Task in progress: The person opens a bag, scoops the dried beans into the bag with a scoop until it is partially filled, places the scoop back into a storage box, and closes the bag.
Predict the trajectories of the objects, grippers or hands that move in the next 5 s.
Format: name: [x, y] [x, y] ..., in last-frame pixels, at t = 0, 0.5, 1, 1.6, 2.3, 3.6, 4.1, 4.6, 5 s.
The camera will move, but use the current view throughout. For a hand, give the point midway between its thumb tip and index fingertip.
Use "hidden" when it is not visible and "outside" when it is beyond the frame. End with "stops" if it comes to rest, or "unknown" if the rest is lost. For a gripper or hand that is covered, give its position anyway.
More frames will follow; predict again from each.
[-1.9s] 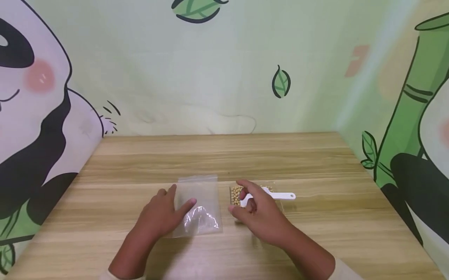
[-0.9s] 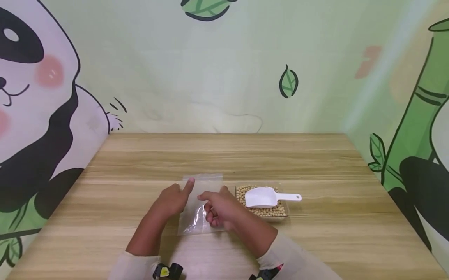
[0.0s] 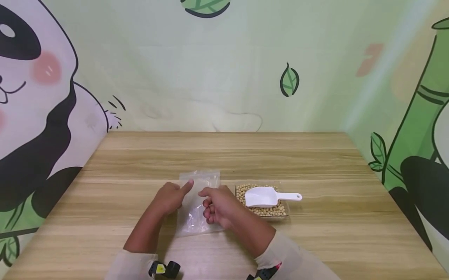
clear plastic zip bag: [198, 202] [197, 195] [200, 188] [206, 189] [221, 211] [238, 224] [239, 223] [244, 230] [250, 240]
left hand: [189, 186] [183, 174] [184, 168] [190, 170] [208, 178] [231, 197] [234, 199] [240, 206] [248, 212]
right hand: [200, 189] [208, 186] [209, 187] [218, 194] [228, 212] [240, 243] [239, 244] [255, 224] [254, 224]

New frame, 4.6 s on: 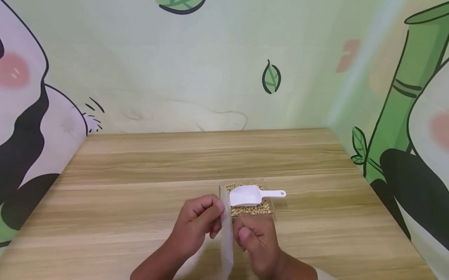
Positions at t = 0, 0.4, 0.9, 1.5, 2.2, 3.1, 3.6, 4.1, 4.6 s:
clear plastic zip bag: [226, 232] [231, 241] [229, 244] [228, 244] [223, 233] [220, 234] [220, 239] [221, 239] [231, 223]
left hand: [221, 208] [229, 213] [226, 214] [222, 216] [207, 210] [210, 209] [218, 209] [221, 206] [233, 212]
right hand: [236, 225] [235, 225] [235, 221] [235, 220] [250, 207] [232, 206] [224, 213] [226, 216] [234, 207]

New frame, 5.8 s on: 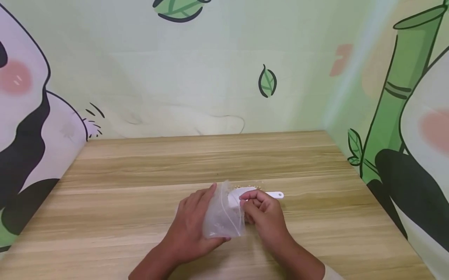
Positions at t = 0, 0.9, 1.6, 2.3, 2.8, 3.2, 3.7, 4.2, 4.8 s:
clear plastic zip bag: [223, 213] [222, 212] [218, 209] [212, 205] stops
white plastic scoop: [245, 194] [245, 194] [245, 194] [245, 194] [255, 201] [257, 201] [264, 200] [268, 197] [273, 196]
left hand: [221, 206] [216, 203] [215, 203] [213, 201] stops
right hand: [236, 197] [241, 199] [263, 183] [268, 188] [261, 191] [264, 187] [265, 184] stops

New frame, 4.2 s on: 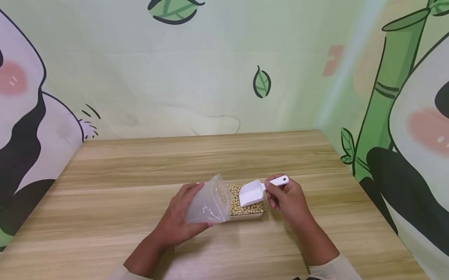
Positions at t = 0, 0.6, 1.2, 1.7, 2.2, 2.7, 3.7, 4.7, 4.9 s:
white plastic scoop: [257, 191] [261, 189] [258, 191] [256, 192] [255, 192] [257, 188] [247, 189] [261, 180] [263, 182]

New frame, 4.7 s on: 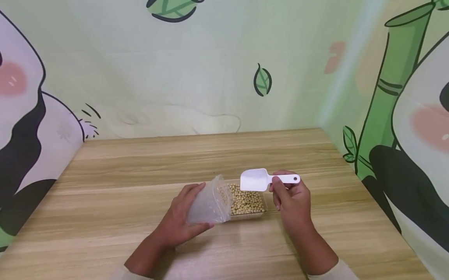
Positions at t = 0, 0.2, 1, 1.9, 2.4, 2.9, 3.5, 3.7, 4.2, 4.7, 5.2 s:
white plastic scoop: [262, 180] [263, 182] [253, 192] [251, 195] [249, 195] [249, 193] [251, 189] [254, 187] [252, 183] [240, 192] [237, 197]
right hand: [266, 175] [265, 177] [253, 184] [251, 189] [250, 190] [254, 188] [260, 184] [262, 181] [261, 178] [247, 188] [242, 193]

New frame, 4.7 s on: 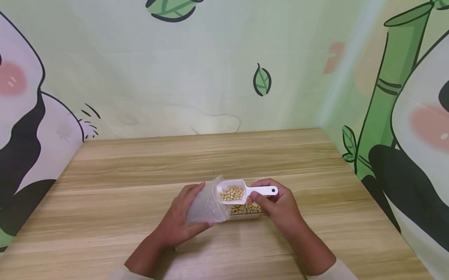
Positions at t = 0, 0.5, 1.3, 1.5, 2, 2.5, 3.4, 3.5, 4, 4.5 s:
white plastic scoop: [239, 191] [237, 197] [262, 185] [263, 191] [258, 195] [258, 195] [254, 197] [254, 197] [255, 194] [254, 191]
right hand: [246, 187] [242, 193] [265, 179] [262, 182] [251, 190] [254, 185] [257, 185] [258, 185] [260, 182] [262, 181]

